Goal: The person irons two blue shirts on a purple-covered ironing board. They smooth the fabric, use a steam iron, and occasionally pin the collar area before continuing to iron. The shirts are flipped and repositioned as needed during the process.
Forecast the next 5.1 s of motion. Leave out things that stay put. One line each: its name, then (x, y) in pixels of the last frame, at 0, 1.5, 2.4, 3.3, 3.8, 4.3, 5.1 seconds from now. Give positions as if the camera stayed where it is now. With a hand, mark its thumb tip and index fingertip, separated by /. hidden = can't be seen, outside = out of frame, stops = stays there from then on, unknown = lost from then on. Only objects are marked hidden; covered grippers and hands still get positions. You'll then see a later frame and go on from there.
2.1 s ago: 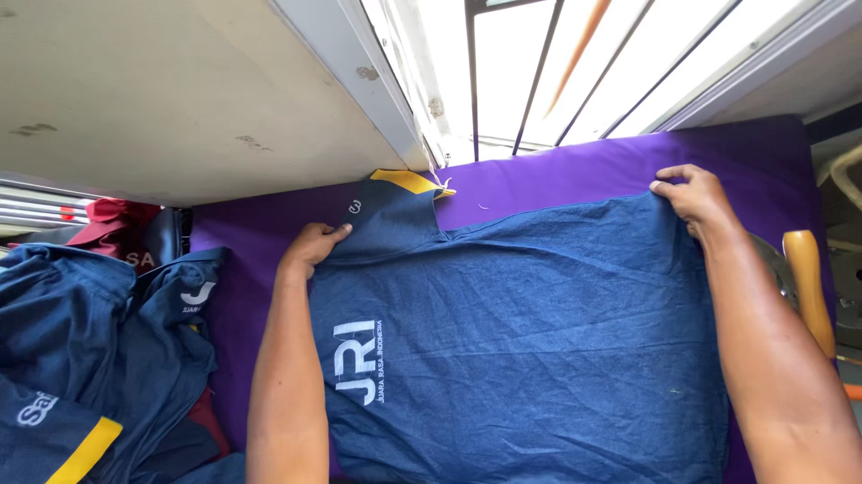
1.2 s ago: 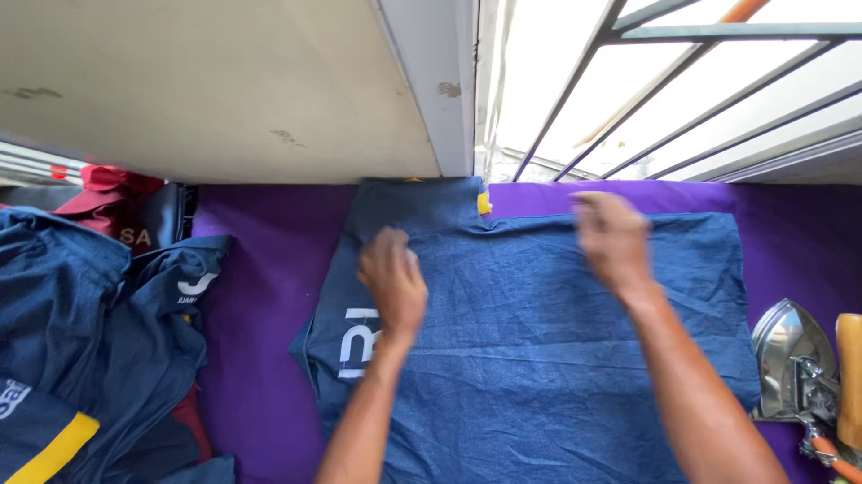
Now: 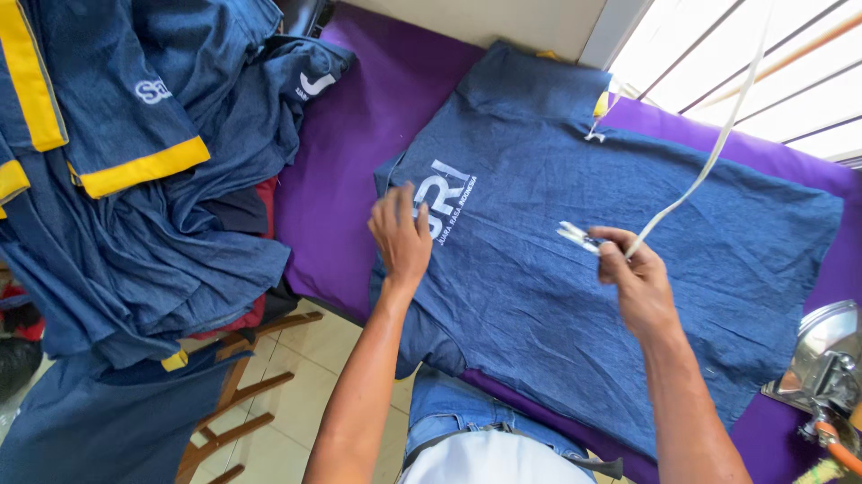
thread snips on a white cord: (583, 239) (450, 168) (449, 167) (449, 167) (452, 167) (470, 174) (455, 181)
left hand: (427, 210)/(407, 186) (430, 182)/(425, 183) (435, 175)/(430, 178) (435, 181)/(431, 183) stops
right hand: (602, 249)/(592, 232) (453, 178)/(449, 159) (447, 174)/(443, 156) (444, 175)/(444, 162) (446, 175)/(446, 161) (462, 183)/(464, 167) (453, 188)/(459, 180)

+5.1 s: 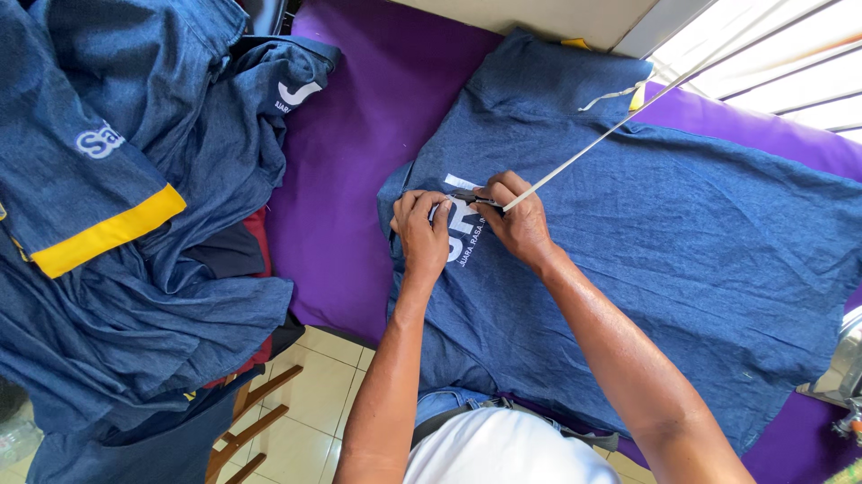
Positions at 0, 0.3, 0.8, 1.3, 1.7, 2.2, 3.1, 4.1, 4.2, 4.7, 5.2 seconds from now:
thread snips on a white cord: (475, 199) (486, 200) (491, 194) (514, 191) (514, 204) (472, 223) (454, 219) (455, 233) (455, 233) (453, 234) (465, 228)
left hand: (449, 204)/(446, 199) (446, 202)/(442, 199) (372, 233)/(371, 235) (343, 257)/(325, 249) (466, 237)/(459, 225) (434, 234)/(426, 227) (403, 234)/(388, 217) (412, 228)/(392, 209) stops
right hand: (473, 207)/(481, 198) (482, 206)/(490, 196) (481, 202)/(490, 192) (503, 197)/(516, 185) (508, 213)/(516, 200) (470, 233)/(474, 219) (450, 228)/(456, 214) (452, 241)/(456, 230) (450, 241)/(456, 231) (450, 241)/(453, 232) (461, 236)/(467, 224)

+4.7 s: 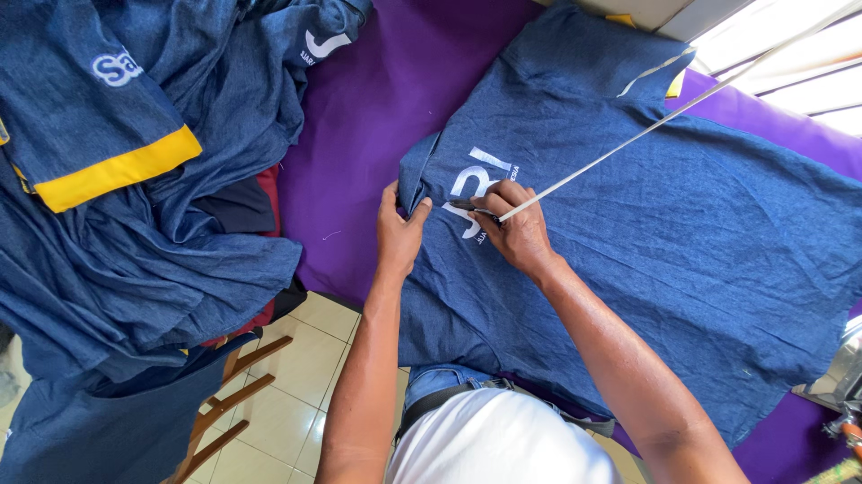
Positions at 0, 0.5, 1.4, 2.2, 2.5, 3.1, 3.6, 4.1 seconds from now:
thread snips on a white cord: (475, 208) (489, 204) (518, 213) (518, 217) (519, 219) (499, 230) (506, 230) (498, 240)
left hand: (429, 200)/(408, 177) (429, 200)/(405, 178) (432, 220)/(381, 188) (487, 220)/(482, 214) (485, 222)/(480, 216) (474, 225)/(467, 220) (468, 225)/(464, 221) (466, 251)/(463, 252)
right hand: (471, 216)/(476, 207) (483, 212)/(491, 199) (504, 219)/(517, 209) (507, 222)/(521, 214) (510, 222)/(522, 217) (493, 237)/(504, 228) (498, 236)/(508, 229) (498, 251)/(501, 240)

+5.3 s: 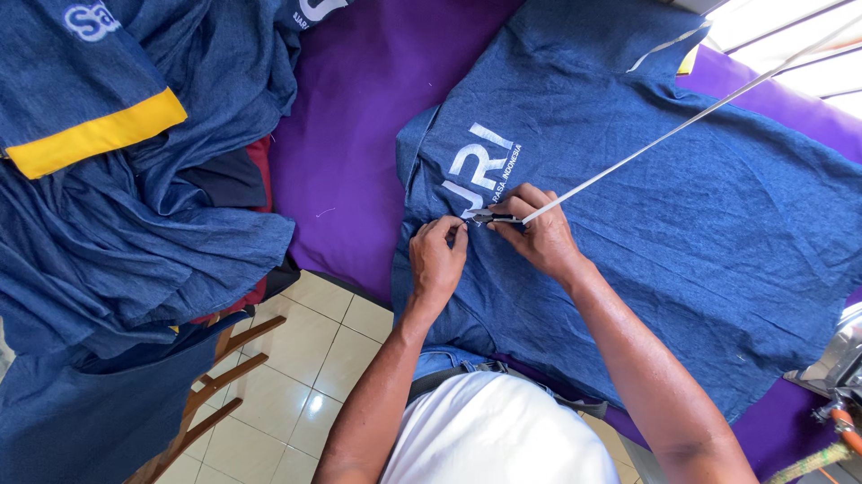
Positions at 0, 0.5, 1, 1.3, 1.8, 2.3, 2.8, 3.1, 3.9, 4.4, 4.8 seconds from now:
thread snips on a white cord: (497, 218) (499, 222) (501, 219) (509, 228) (507, 224) (548, 162) (561, 156) (560, 159) (562, 163) (555, 161) (553, 157)
left hand: (464, 225)/(461, 226) (476, 225)/(472, 222) (472, 228)/(468, 227) (465, 225)/(464, 218) (451, 226)/(449, 222) (419, 204)/(406, 182) (509, 168)/(502, 154) (509, 160)/(501, 156) (496, 154)/(492, 147) stops
right hand: (492, 229)/(496, 214) (491, 230)/(495, 215) (496, 227)/(502, 216) (506, 234)/(508, 218) (503, 229)/(507, 215) (527, 171)/(543, 163) (531, 165)/(548, 157) (528, 166)/(545, 162) (527, 172)/(544, 164) (520, 173)/(537, 167) (516, 169)/(531, 164)

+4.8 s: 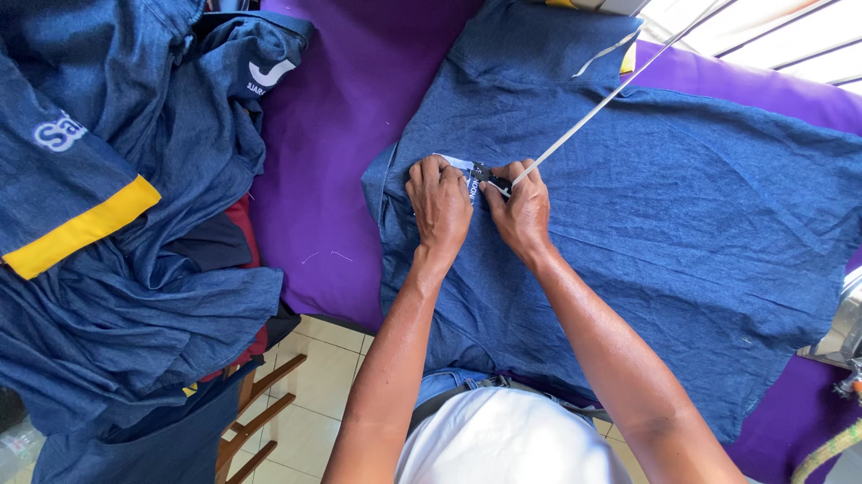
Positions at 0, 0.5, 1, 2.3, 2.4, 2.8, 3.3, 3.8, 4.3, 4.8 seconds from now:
blue denim shirt with JRI logo: (589, 235) (589, 235) (589, 235) (589, 235) (589, 235) (589, 235) (589, 235) (582, 236) (567, 245) (567, 245)
thread snips on a white cord: (493, 179) (497, 184) (492, 178) (534, 177) (561, 168) (775, 69) (695, 71) (695, 71) (666, 70) hidden
left hand: (464, 178)/(458, 172) (474, 179)/(464, 175) (464, 180)/(458, 178) (391, 160)/(387, 152) (321, 172)/(314, 172) (474, 183)/(464, 170) (383, 238)/(348, 228) (405, 344)/(390, 339) (436, 270)/(427, 245) (508, 184)/(510, 139)
right hand: (483, 185)/(496, 177) (492, 187)/(506, 184) (487, 181)/(500, 180) (523, 184)/(535, 178) (551, 174)/(564, 169) (762, 90)/(791, 68) (485, 197)/(487, 153) (514, 102)/(535, 48) (674, 32)/(690, 40) (648, 80)/(693, 50)

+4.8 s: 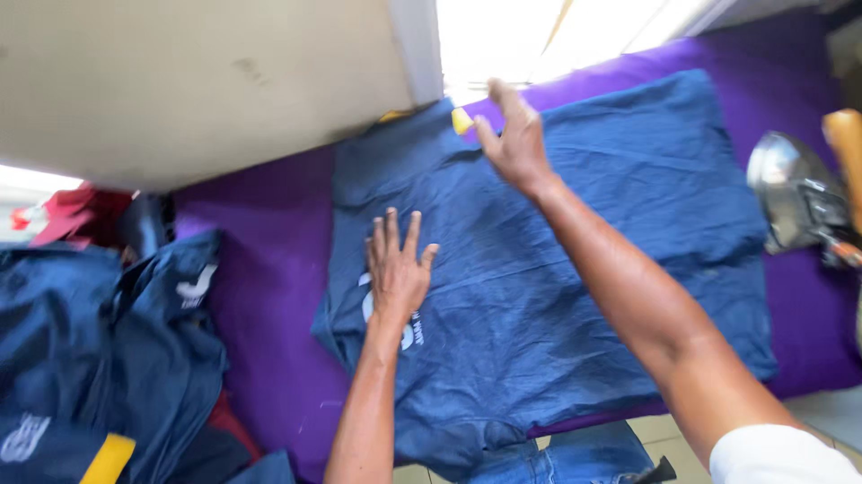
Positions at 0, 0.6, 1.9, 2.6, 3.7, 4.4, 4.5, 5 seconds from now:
left hand: (434, 246)/(414, 212) (416, 219)/(387, 185) (558, 422)/(546, 375) (551, 433)/(542, 388) (375, 392)/(339, 402) (315, 323)/(317, 314) (318, 315)/(325, 311) (297, 311)/(309, 329)
right hand: (480, 118)/(493, 84) (670, 54)/(688, 52) (587, 331)/(584, 286) (754, 320)/(806, 288) (709, 357)/(716, 307) (697, 353)/(705, 304) (697, 352)/(707, 305) (784, 272)/(828, 235)

